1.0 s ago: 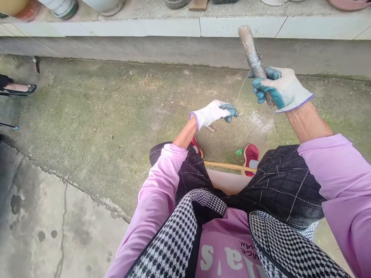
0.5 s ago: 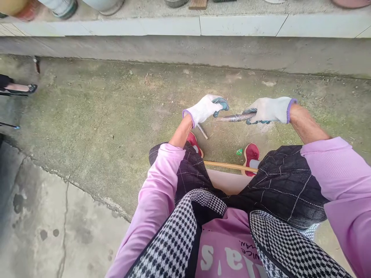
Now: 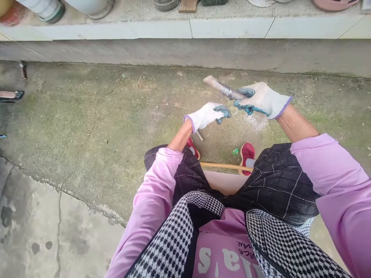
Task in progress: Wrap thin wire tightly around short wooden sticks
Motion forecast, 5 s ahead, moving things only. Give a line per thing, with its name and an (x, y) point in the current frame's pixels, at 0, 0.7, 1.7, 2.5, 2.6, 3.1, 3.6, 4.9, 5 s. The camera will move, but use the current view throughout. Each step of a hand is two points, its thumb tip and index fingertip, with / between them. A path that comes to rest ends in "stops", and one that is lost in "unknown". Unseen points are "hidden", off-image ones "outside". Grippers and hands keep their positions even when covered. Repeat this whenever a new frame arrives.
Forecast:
thick wooden stick wound with wire: (231, 93) (228, 120) (230, 121) (235, 98) (236, 98) (230, 115) (237, 81) (233, 89) (234, 99)
thin metal wire: (229, 103) (224, 114) (223, 115) (227, 104) (223, 101) (223, 109) (229, 94) (229, 103) (229, 107)
left hand: (225, 117)/(228, 118) (222, 111)/(220, 112) (219, 110)/(219, 111) (222, 114)/(225, 116) (221, 112)/(222, 113) (223, 106)/(220, 105) (225, 112)/(230, 111) (226, 117)/(228, 120) (223, 118)/(226, 120)
right hand: (227, 107)/(228, 103) (233, 129)/(232, 126) (236, 130)/(241, 125) (241, 107)/(243, 102) (242, 108)/(243, 104) (234, 128)/(235, 121) (229, 96)/(231, 93) (237, 101)/(236, 99) (240, 106)/(239, 104)

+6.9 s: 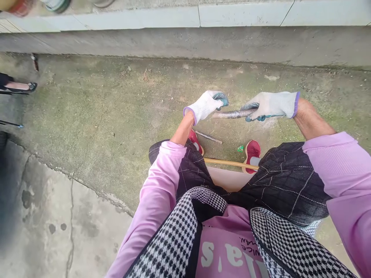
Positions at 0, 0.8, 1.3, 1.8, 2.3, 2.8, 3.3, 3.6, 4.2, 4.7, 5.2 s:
thick wooden stick wound with wire: (239, 114) (236, 98) (238, 118) (233, 104) (235, 93) (233, 88) (226, 85) (229, 82) (236, 125) (242, 85) (241, 118)
thin metal wire: (231, 107) (235, 106) (231, 112) (231, 106) (236, 98) (226, 87) (223, 84) (226, 84) (234, 117) (236, 97) (233, 108)
left hand: (226, 105)/(227, 104) (229, 119)/(235, 118) (223, 112)/(225, 112) (232, 110)/(231, 111) (241, 103)/(241, 94) (242, 76)/(230, 81) (237, 80)/(225, 85) (238, 86)/(230, 89) (228, 114)/(226, 116) (237, 115)/(236, 114) (225, 105)/(227, 104)
right hand: (241, 121)/(244, 119) (247, 105)/(244, 103) (249, 121)/(245, 122) (237, 112)/(235, 113) (244, 105)/(242, 106) (230, 90)/(235, 101) (218, 88)/(230, 99) (226, 91)/(234, 98) (248, 126)/(251, 128) (246, 95)/(249, 97) (243, 123)/(250, 123)

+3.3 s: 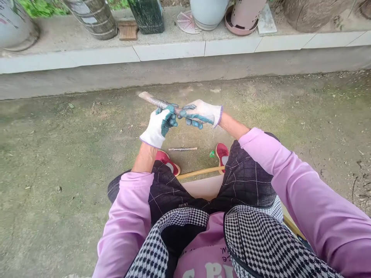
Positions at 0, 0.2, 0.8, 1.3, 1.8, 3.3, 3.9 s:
thick wooden stick wound with wire: (171, 108) (174, 105) (195, 138) (188, 104) (198, 130) (183, 113) (193, 111)
thin metal wire: (169, 108) (173, 107) (191, 131) (185, 115) (187, 125) hidden (187, 118)
left hand: (180, 103)/(172, 108) (184, 107)/(178, 110) (184, 131)/(183, 132) (193, 130)/(190, 129) (180, 123)/(181, 122) unknown
right hand: (164, 113)/(179, 119) (173, 113)/(183, 116) (205, 136)/(208, 137) (194, 111)/(198, 112) (200, 134)/(207, 132) (186, 124)/(193, 121) (199, 116)/(203, 114)

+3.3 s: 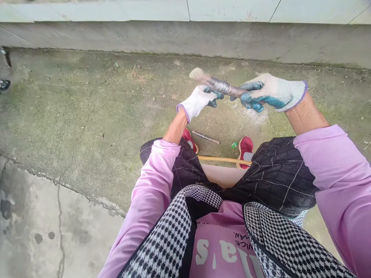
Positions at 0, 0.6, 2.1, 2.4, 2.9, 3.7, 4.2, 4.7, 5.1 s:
thick wooden stick wound with wire: (230, 90) (235, 91) (233, 87) (234, 108) (236, 111) (232, 88) (234, 117) (230, 86) (238, 102)
thin metal wire: hidden (228, 97) (230, 96) (226, 103) (227, 103) (230, 98) (228, 110) (231, 97) (228, 102)
right hand: (231, 102)/(236, 101) (239, 99)/(243, 98) (240, 94)/(244, 95) (243, 111)/(247, 113) (238, 117)/(247, 117) (240, 96)/(246, 97) (239, 119)/(248, 118) (236, 100)/(239, 98) (244, 106)/(248, 107)

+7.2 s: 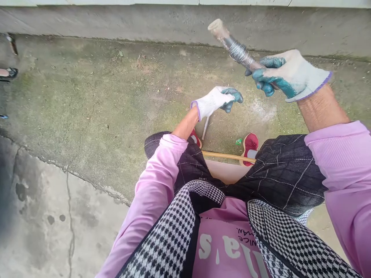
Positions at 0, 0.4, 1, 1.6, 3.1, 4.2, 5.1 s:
thick wooden stick wound with wire: (246, 60) (246, 89) (241, 79) (243, 79) (244, 104) (246, 81) (239, 94)
thin metal wire: (241, 80) (237, 90) (234, 84) (239, 90) (234, 100) (238, 88) (230, 94)
left hand: (237, 98)/(239, 101) (231, 93)/(231, 95) (226, 89)/(228, 90) (236, 106)/(237, 107) (225, 98)/(228, 98) (229, 94)/(232, 95) (224, 104)/(224, 105)
right hand: (245, 80)/(251, 78) (256, 97)/(260, 97) (247, 95)/(246, 92) (250, 89)/(253, 91) (250, 110)/(255, 110) (249, 97)/(251, 93) (244, 99)/(248, 100)

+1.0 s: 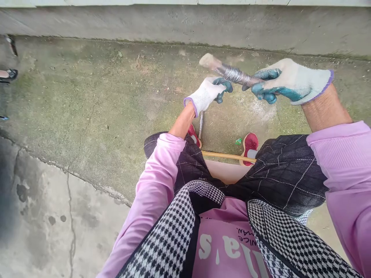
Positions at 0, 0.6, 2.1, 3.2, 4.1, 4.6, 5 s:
thick wooden stick wound with wire: (241, 78) (243, 78) (244, 104) (246, 81) (239, 93) (244, 102) (239, 101)
thin metal wire: (234, 83) (239, 89) (234, 99) (238, 87) (230, 93) (232, 97) (238, 95)
left hand: (226, 89)/(228, 89) (236, 105)/(237, 107) (225, 98)/(228, 98) (229, 94)/(232, 95) (224, 104)/(224, 105) (223, 96)/(225, 97) (229, 93)/(232, 93)
right hand: (247, 95)/(246, 92) (250, 89)/(253, 91) (250, 110)/(255, 109) (249, 97)/(251, 92) (244, 99)/(248, 99) (254, 108)/(256, 109) (246, 113)/(245, 109)

